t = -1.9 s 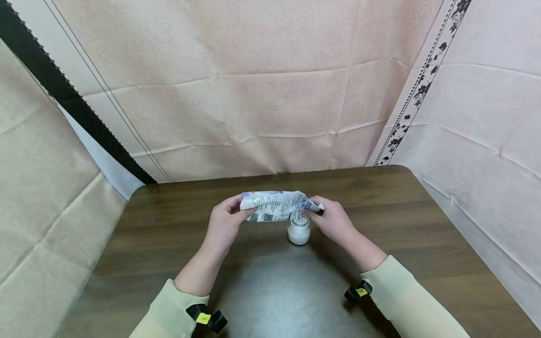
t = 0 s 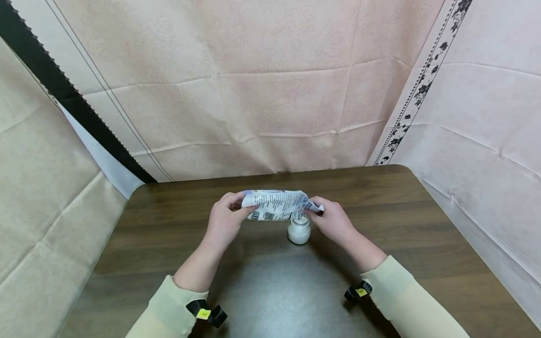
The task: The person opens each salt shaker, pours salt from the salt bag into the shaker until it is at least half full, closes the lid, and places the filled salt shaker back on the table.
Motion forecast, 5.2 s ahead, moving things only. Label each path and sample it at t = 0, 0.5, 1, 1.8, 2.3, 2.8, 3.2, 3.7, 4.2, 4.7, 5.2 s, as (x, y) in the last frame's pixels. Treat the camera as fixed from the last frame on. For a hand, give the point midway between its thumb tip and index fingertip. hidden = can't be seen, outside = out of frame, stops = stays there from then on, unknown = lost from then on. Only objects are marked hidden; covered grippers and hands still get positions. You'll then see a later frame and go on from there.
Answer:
white printed salt bag: (277, 205) (277, 204) (274, 205) (272, 207) (270, 208) (269, 209) (267, 211) (266, 213) (267, 214) (264, 216) (258, 218)
left hand: (253, 200) (251, 200) (247, 203) (246, 207) (245, 210) (243, 213) (242, 219) (245, 223) (251, 223) stops
right hand: (303, 210) (302, 209) (301, 208) (301, 208) (300, 207) (299, 205) (295, 203) (291, 201) (287, 198) (275, 197) (259, 199)

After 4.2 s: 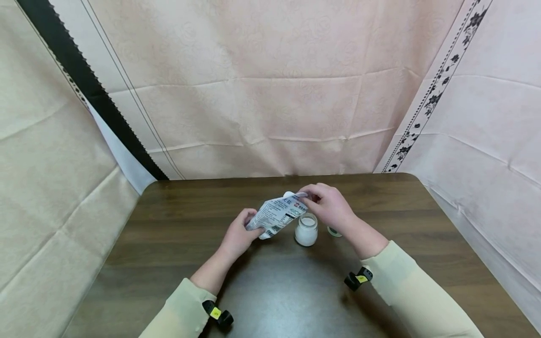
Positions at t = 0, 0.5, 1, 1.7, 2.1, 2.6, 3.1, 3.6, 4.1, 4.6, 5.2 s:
white printed salt bag: (276, 214) (273, 216) (267, 218) (258, 219) stops
left hand: (260, 222) (264, 222) (263, 223) (256, 224) (252, 224) (244, 227) (238, 236) (264, 248) (287, 247) (300, 238) (304, 228)
right hand: (297, 199) (286, 198) (270, 198) (258, 199) (259, 199) (263, 201) (287, 203) (319, 209) (331, 217) (332, 224) (330, 222)

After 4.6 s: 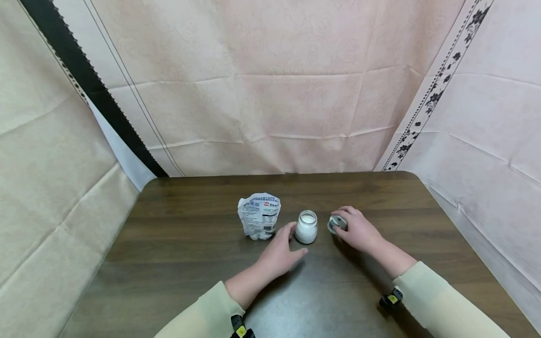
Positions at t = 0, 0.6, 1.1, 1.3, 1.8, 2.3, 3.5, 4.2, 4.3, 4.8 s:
round salt shaker lid: (336, 223) (337, 223) (337, 224) (337, 224) (338, 222) (335, 215) (319, 210) (312, 212) stops
left hand: (299, 236) (303, 226) (307, 222) stops
right hand: (331, 221) (329, 220) (330, 221) (331, 222) (332, 220) (327, 212) (310, 209) (302, 212) stops

